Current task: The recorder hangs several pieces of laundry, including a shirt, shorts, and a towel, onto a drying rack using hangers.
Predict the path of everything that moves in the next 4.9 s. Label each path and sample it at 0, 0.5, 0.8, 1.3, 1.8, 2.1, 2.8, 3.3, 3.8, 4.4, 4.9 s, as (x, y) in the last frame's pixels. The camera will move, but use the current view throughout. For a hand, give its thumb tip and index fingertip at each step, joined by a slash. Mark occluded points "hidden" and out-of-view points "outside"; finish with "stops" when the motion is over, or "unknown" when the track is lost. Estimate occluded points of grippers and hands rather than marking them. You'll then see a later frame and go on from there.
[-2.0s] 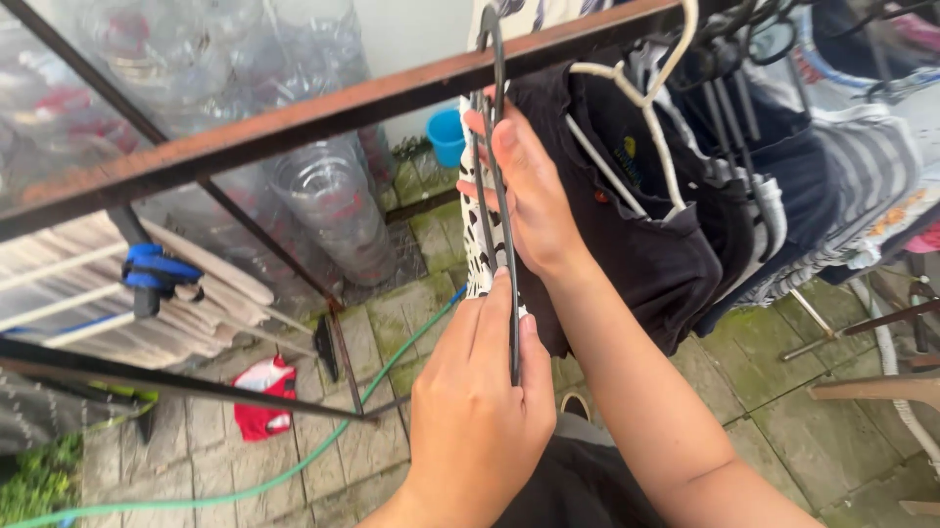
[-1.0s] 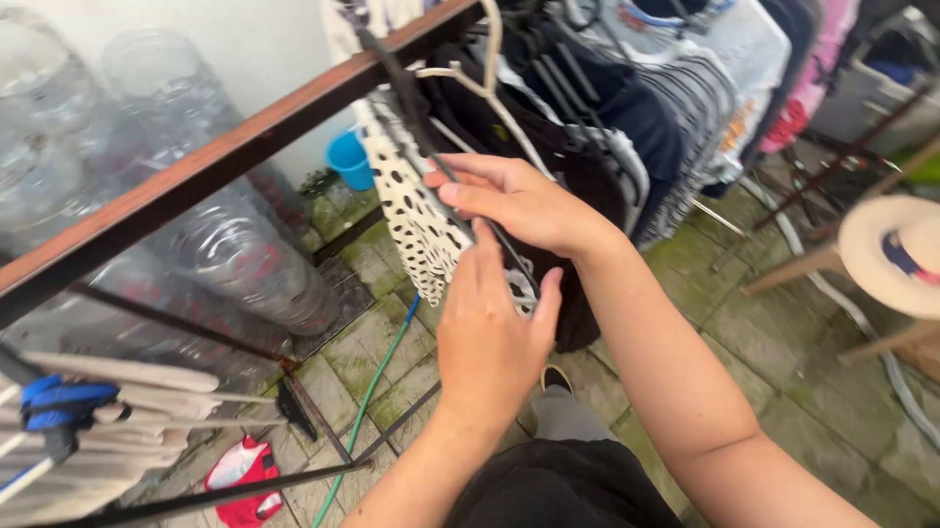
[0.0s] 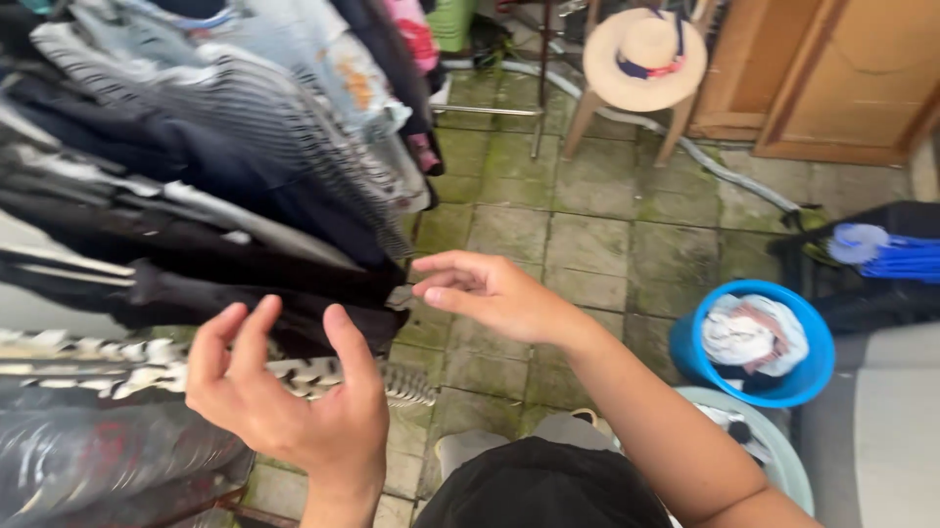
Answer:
white shorts with black spots: (162, 370) (162, 370) (176, 378) (201, 387) (245, 395) (180, 387) outside (15, 286) (10, 257) outside outside
black plastic hanger: (59, 364) (59, 364) outside (23, 307) (157, 370) (14, 339) outside outside outside outside outside
left hand: (325, 304)/(265, 305) (161, 358)/(122, 364) (22, 456)/outside outside (26, 323)/outside outside outside outside outside outside (125, 358)/(131, 339)
right hand: (430, 293)/(411, 264) (300, 343)/(275, 277) (154, 375)/(147, 297) (260, 345)/(280, 339) (268, 401)/(279, 396) (88, 380)/(129, 375) outside outside outside outside (91, 367)/(58, 327)

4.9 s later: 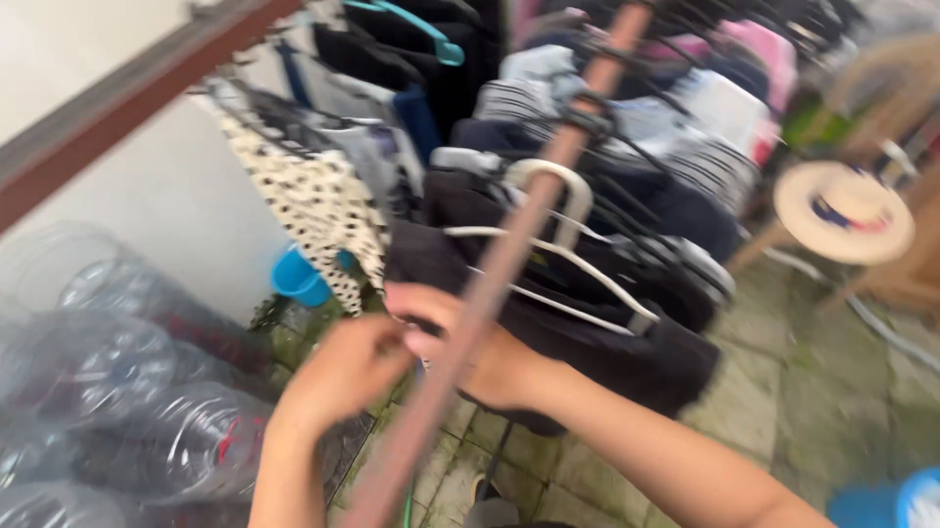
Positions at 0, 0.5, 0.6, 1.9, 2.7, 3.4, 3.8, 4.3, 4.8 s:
left hand: (407, 342)/(407, 327) outside/(786, 502) outside/(849, 527) outside outside outside outside outside outside
right hand: (417, 340)/(399, 299) outside/(816, 521) outside outside outside outside outside outside outside

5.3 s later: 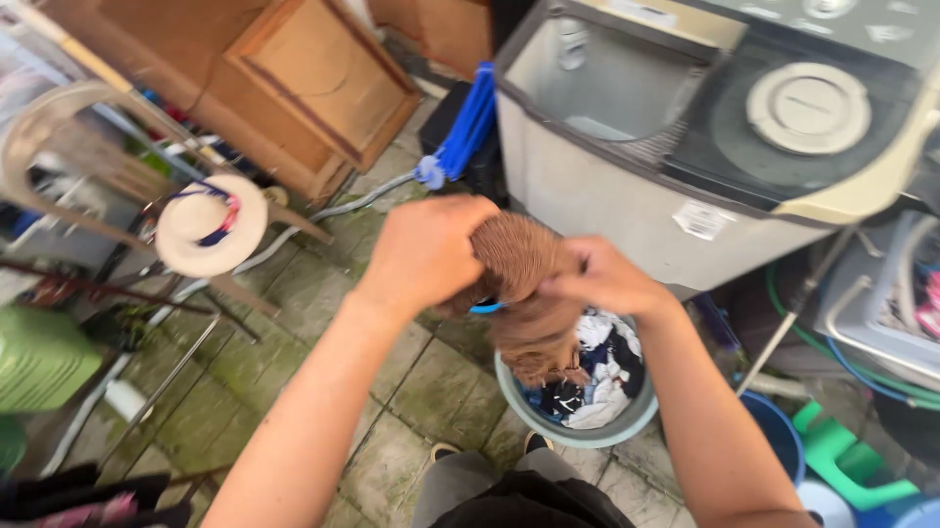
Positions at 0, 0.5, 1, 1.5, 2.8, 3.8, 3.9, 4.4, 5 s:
brown towel: (521, 286) (399, 281) (55, 403) outside outside outside outside outside outside
black plastic hanger: hidden hidden hidden hidden hidden outside outside outside (46, 329)
left hand: (481, 253)/(494, 228) (331, 293)/(367, 314) outside outside outside outside outside outside outside
right hand: (543, 292)/(533, 271) (357, 261)/(333, 222) (211, 321)/(204, 331) (44, 384)/(44, 384) outside outside outside outside (32, 333)/(41, 328)

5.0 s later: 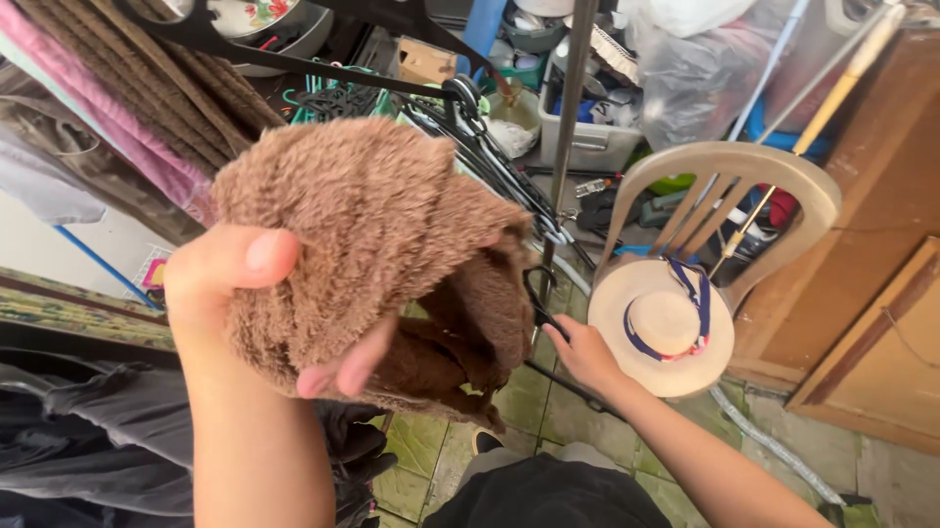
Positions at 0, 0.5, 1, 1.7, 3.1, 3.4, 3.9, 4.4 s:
brown towel: (382, 264) (534, 287) (651, 293) (755, 318) (793, 316) (750, 325) (731, 336) (722, 340)
black plastic hanger: (555, 334) (609, 399) (689, 394) (735, 398) (719, 385) (715, 388) (752, 290) (788, 264)
left hand: (266, 241)/(389, 188) (507, 253)/(554, 299) (667, 317)/(663, 354) (670, 362)/(781, 283) (766, 378)/(773, 327) (803, 361)/(812, 306) (806, 335)/(779, 350) (836, 402)/(843, 366)
right hand: (548, 329)/(552, 322) (610, 334)/(598, 331) (685, 344)/(683, 361) (740, 348)/(727, 362) (725, 358)/(716, 354) (719, 340)/(705, 347) (759, 319)/(742, 305) (788, 328)/(779, 310)

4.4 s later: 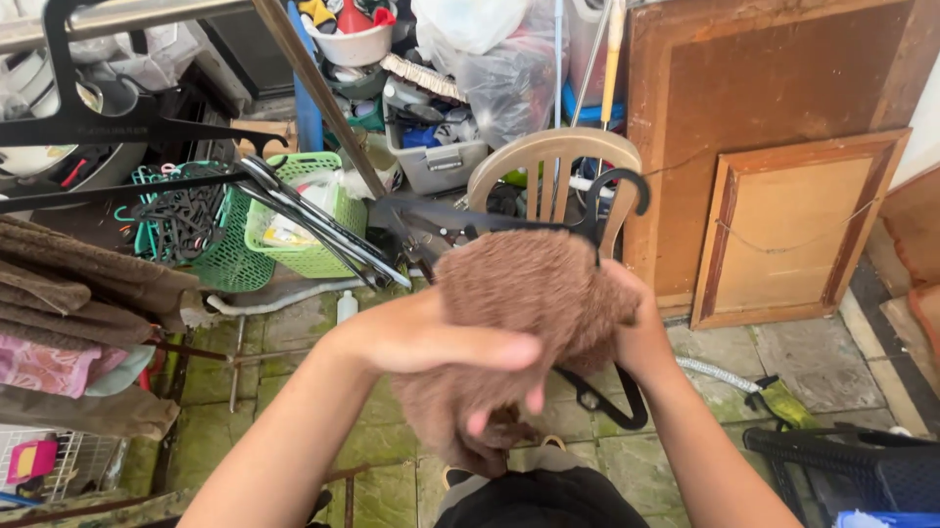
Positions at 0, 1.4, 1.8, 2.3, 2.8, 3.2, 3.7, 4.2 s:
brown towel: (514, 323) (518, 317) (503, 289) (499, 301) (511, 311) (494, 299) (530, 249) (507, 282)
black plastic hanger: (566, 235) (558, 205) (601, 180) (549, 209) (539, 159) (535, 119) (463, 90) (541, 90)
left hand: (538, 359)/(573, 318) (483, 263)/(471, 259) (371, 243)/(381, 221) (409, 250)/(354, 202) (405, 248)/(387, 247) (402, 228)/(381, 239) (362, 213)/(353, 233) (393, 213)/(370, 236)
right hand: (584, 288)/(574, 274) (594, 269)/(578, 211) (630, 245)/(612, 181) (594, 250)/(571, 207) (612, 214)/(624, 157) (611, 222)/(619, 222) (715, 144)/(697, 145) (674, 145)/(789, 62)

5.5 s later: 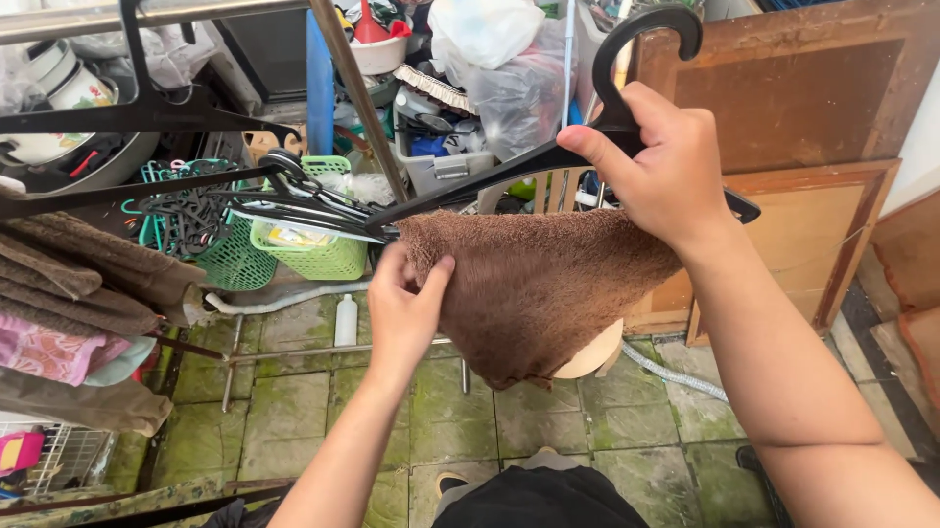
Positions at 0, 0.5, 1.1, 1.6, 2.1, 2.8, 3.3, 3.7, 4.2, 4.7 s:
brown towel: (536, 286) (517, 297) (508, 299) (521, 263) (521, 227) (502, 244) (607, 284) (582, 311) (561, 276) (543, 265)
black plastic hanger: (587, 157) (590, 171) (593, 161) (639, 117) (708, 123) (748, 131) (650, 94) (639, 108) (662, 114) (666, 80)
left hand: (447, 260)/(428, 251) (426, 272)/(452, 251) (424, 241)/(437, 236) (426, 255)/(407, 234) (391, 213)/(406, 162) (361, 168)/(353, 145) (510, 299)/(511, 234) (518, 296)/(506, 262) (461, 277)/(467, 233) (453, 247)/(442, 203)
right hand: (563, 136)/(601, 136) (571, 156)/(612, 149) (580, 143)/(624, 148) (680, 68)/(687, 89) (751, 37)/(742, 96) (873, 7)/(825, 72) outside/(716, 18) outside/(671, 40) (712, 3)/(700, 63) outside/(728, 49)

